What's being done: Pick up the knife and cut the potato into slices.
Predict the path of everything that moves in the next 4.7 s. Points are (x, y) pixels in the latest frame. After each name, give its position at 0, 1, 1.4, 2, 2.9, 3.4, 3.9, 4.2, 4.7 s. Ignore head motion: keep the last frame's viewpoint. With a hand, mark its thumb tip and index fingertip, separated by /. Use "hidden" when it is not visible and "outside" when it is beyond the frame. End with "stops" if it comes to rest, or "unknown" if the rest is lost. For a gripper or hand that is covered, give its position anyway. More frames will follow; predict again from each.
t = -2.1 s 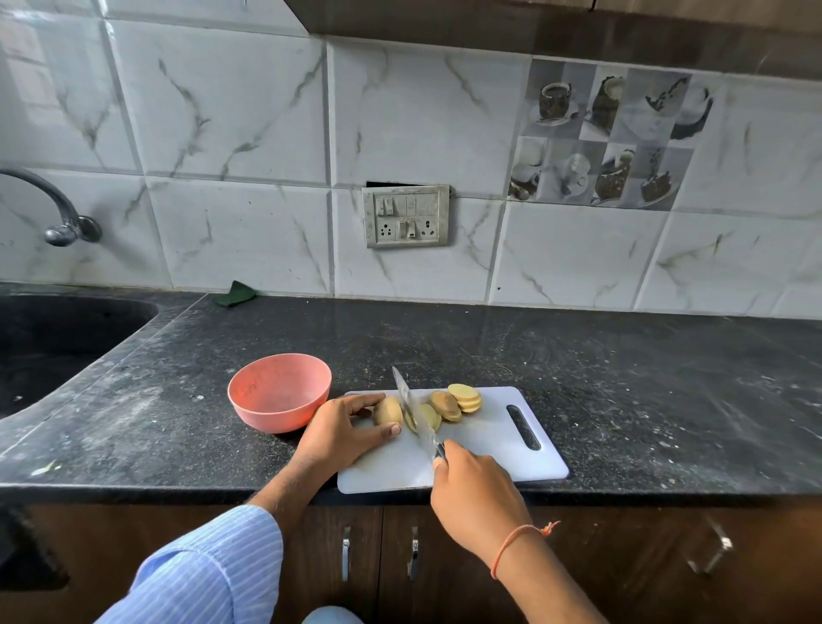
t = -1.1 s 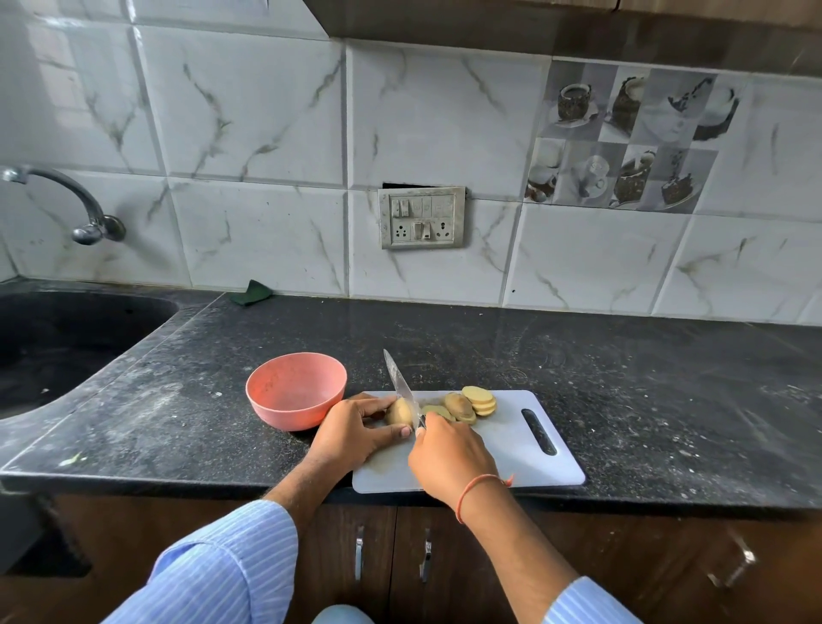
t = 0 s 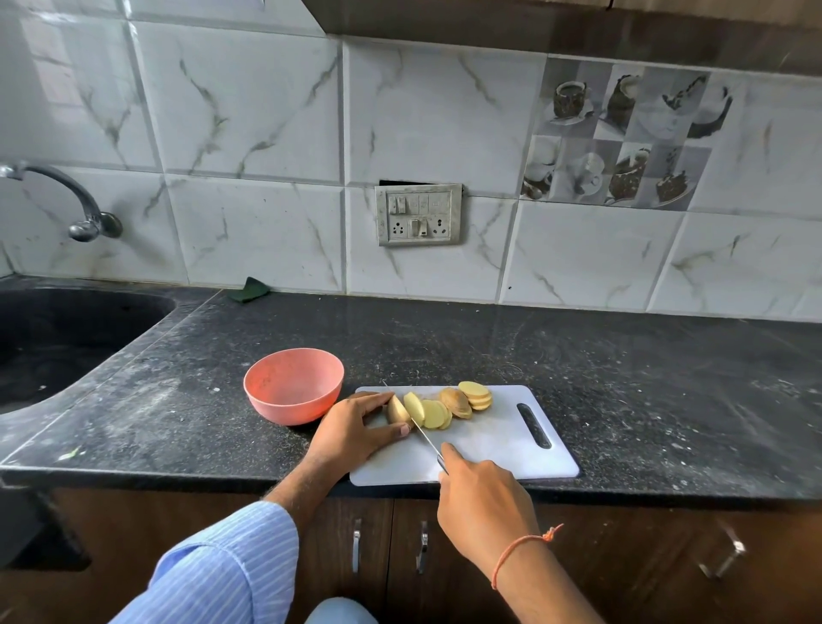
kitchen knife with black handle: (423, 432) (426, 399) (418, 402) (403, 390) (423, 441) (451, 404) (454, 387) stops
left hand: (411, 428)/(394, 391) (410, 425)/(401, 392) (411, 425)/(401, 392) (408, 424)/(397, 389) (407, 426)/(395, 392) (414, 435)/(397, 398) (409, 430)/(397, 389) (405, 424)/(405, 388) (392, 400)/(378, 397)
right hand: (445, 472)/(440, 446) (443, 424)/(442, 433) (433, 430)/(436, 443) (420, 428)/(423, 419) (444, 476)/(441, 436) (475, 430)/(461, 425) (475, 415)/(466, 397) stops

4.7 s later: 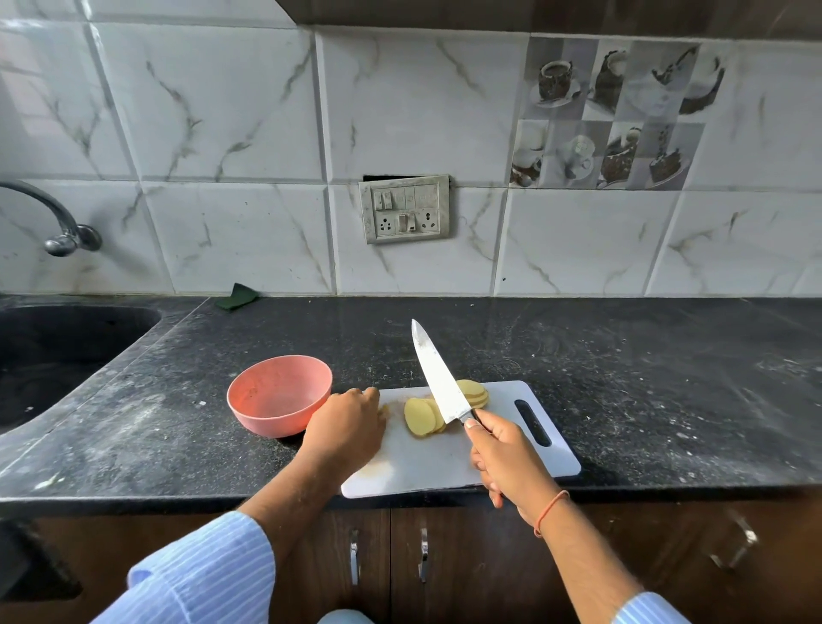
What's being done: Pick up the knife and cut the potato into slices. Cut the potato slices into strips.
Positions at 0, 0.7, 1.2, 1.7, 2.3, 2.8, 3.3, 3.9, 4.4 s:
kitchen knife with black handle: (447, 392) (445, 392) (446, 392) (443, 393) (413, 424) (402, 437) (401, 439) (407, 438) (409, 430)
potato piece: (384, 412) (389, 420) (393, 418) (392, 419) (379, 429) (378, 421) (378, 423) (389, 421) (386, 422)
left hand: (383, 405)/(370, 403) (392, 432)/(388, 396) (400, 434)/(401, 397) (402, 437)/(394, 398) (381, 452)/(377, 403) (390, 442)/(385, 396) (392, 446)/(380, 396) (396, 431)/(389, 392) (392, 436)/(380, 400)
right hand: (469, 421)/(460, 401) (469, 421)/(461, 402) (469, 420)/(458, 404) (467, 421)/(456, 406) (435, 445)/(437, 464) (420, 456)/(419, 467) (416, 459)/(414, 470) (424, 457)/(423, 467) (428, 455)/(427, 455)

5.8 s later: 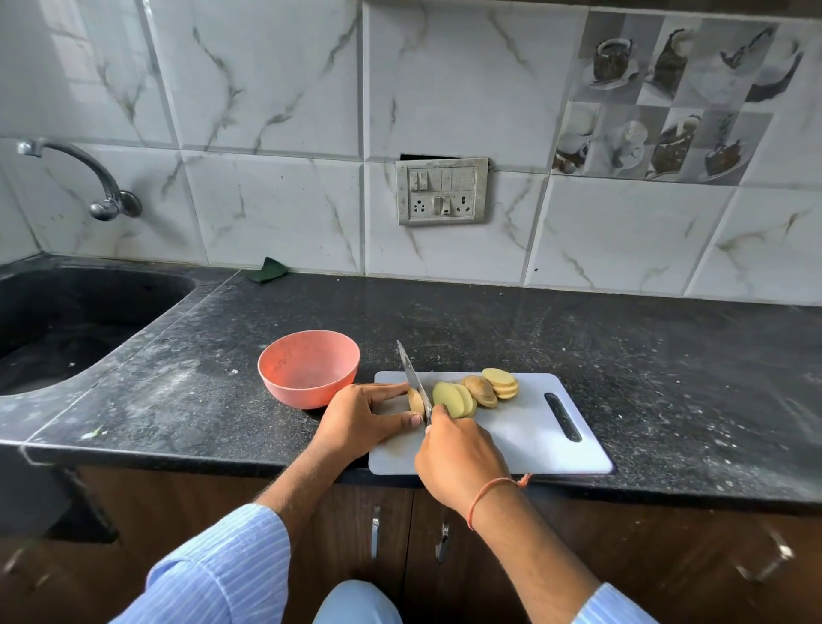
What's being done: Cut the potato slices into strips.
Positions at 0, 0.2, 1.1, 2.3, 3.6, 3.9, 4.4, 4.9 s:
kitchen knife with black handle: (419, 389) (419, 393) (429, 395) (417, 395) (437, 401) (459, 377) (435, 403) (471, 408)
pile of round potato slices: (474, 392) (474, 392) (474, 392) (474, 392) (474, 392) (474, 392) (478, 391) (502, 390)
left hand: (420, 422)/(409, 387) (419, 422)/(410, 387) (422, 417)/(414, 384) (423, 419)/(413, 388) (421, 409)/(413, 404) (411, 401)/(406, 387) (403, 421)/(410, 383) (405, 424)/(420, 399)
right hand: (433, 433)/(433, 421) (439, 444)/(439, 413) (451, 423)/(449, 435) (437, 445)/(439, 411) (459, 426)/(451, 437) (487, 404)/(470, 406) (457, 424)/(454, 428) (493, 429)/(490, 420)

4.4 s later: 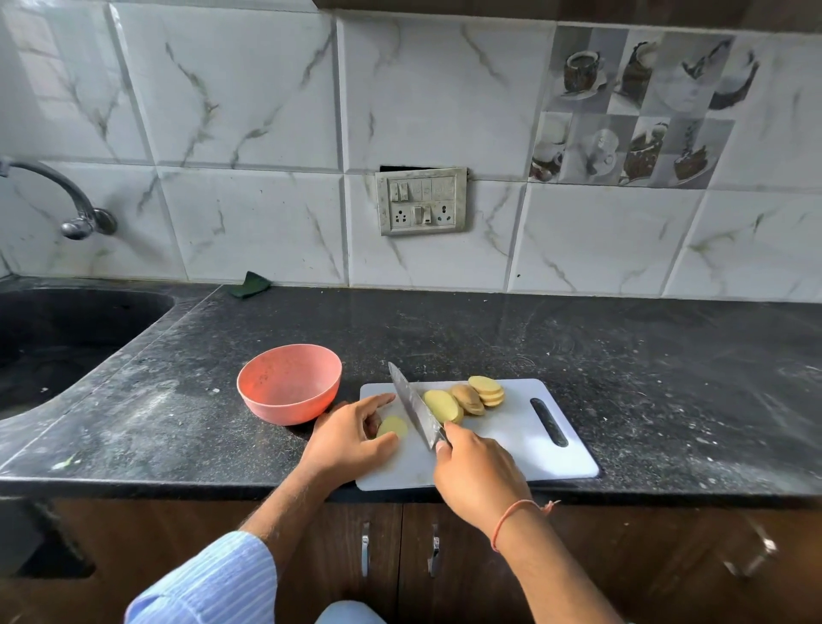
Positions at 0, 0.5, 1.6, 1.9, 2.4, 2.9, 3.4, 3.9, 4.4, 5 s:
kitchen knife with black handle: (421, 414) (457, 417) (458, 419) (454, 412) (431, 426) (432, 439) (434, 425) (419, 418) (430, 429) (426, 428)
potato piece: (392, 427) (397, 429) (416, 429) stops
pile of round potato slices: (464, 400) (488, 398) stops
left hand: (390, 434)/(396, 394) (392, 437)/(406, 411) (420, 445)/(409, 417) (422, 447)/(407, 414) (425, 440)/(408, 409) (424, 438)/(407, 410) (424, 439)/(402, 414) stops
right hand: (444, 435)/(441, 439) (480, 439)/(477, 429) (485, 443)/(471, 451) (481, 435)/(465, 424) (451, 452)/(450, 464) (454, 472)/(452, 440) (453, 453)/(453, 437) (439, 447)/(436, 451) (450, 459)/(450, 439) (446, 457)/(444, 453)

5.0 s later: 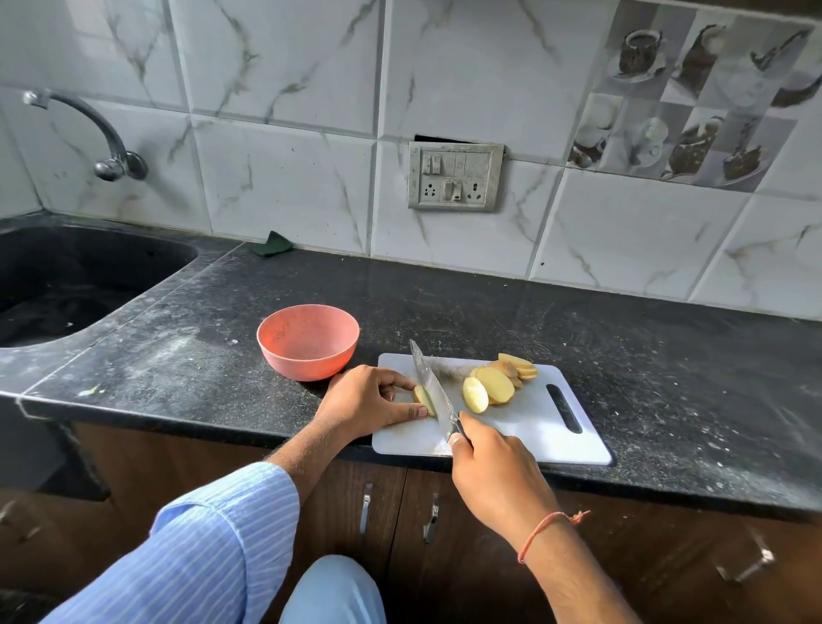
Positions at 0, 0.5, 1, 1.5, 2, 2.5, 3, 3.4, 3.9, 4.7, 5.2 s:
kitchen knife with black handle: (439, 399) (433, 394) (430, 399) (440, 389) (422, 385) (437, 399) (432, 397) (423, 394) (430, 408) (441, 374) (447, 374)
potato piece: (424, 399) (423, 399) (423, 398) (423, 399) (418, 396) (419, 397) (419, 400) (417, 399) (418, 400) (417, 355) (419, 349)
left hand: (430, 406)/(414, 386) (428, 406)/(412, 389) (427, 406)/(412, 390) (425, 405)/(410, 390) (422, 401)/(409, 392) (423, 403)/(409, 395) (418, 400)/(408, 400) (417, 399)/(410, 398) (419, 401)/(410, 400) (394, 341)/(389, 334) (435, 347)/(443, 352)
right hand: (457, 428)/(454, 425) (451, 423)/(457, 395) (450, 432)/(448, 409) (461, 423)/(457, 417) (444, 420)/(441, 412) (458, 432)/(456, 409) (453, 427)/(449, 411) (442, 426)/(440, 405) (452, 441)/(451, 409) (478, 400)/(461, 420) (481, 400)/(465, 427)

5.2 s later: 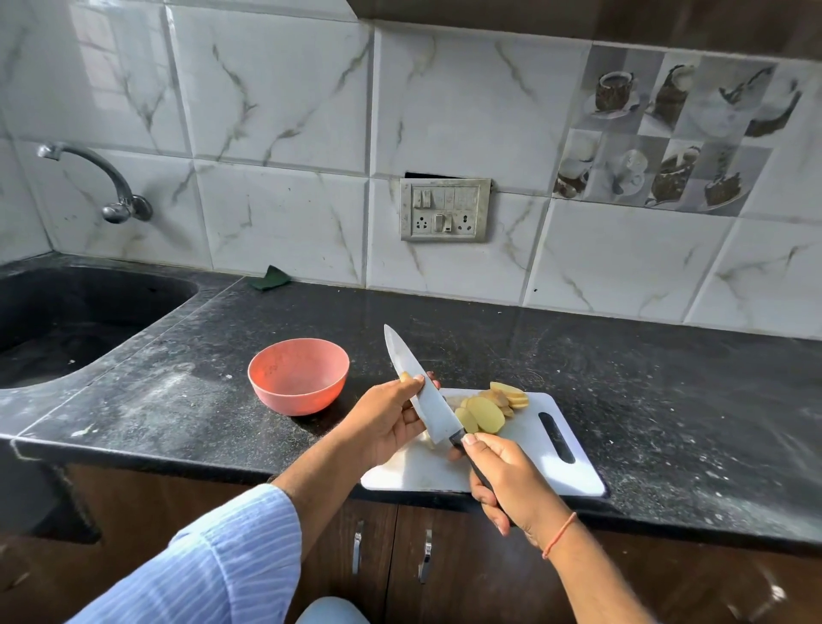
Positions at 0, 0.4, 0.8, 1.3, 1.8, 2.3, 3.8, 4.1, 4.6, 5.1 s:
kitchen knife with black handle: (434, 407) (447, 392) (448, 390) (449, 389) (450, 388) (450, 388) (443, 418) (438, 420) (429, 415) (423, 417)
potato piece: (407, 381) (406, 412) (402, 421) (400, 428) (406, 429) (427, 418) (410, 420) stops
left hand: (423, 379)/(432, 383) (414, 394)/(419, 395) (405, 394)/(407, 397) (403, 387)/(387, 409) (415, 397)/(374, 430) (420, 431)/(404, 428) (388, 422)/(402, 407) (398, 425)/(404, 413) stops
right hand: (468, 433)/(453, 460) (478, 427)/(461, 450) (480, 428)/(462, 451) (479, 426)/(464, 451) (480, 427)/(462, 449) (480, 427)/(463, 450) (463, 440)/(467, 465) (455, 444)/(457, 464) (445, 445)/(446, 454) (441, 451)/(442, 449)

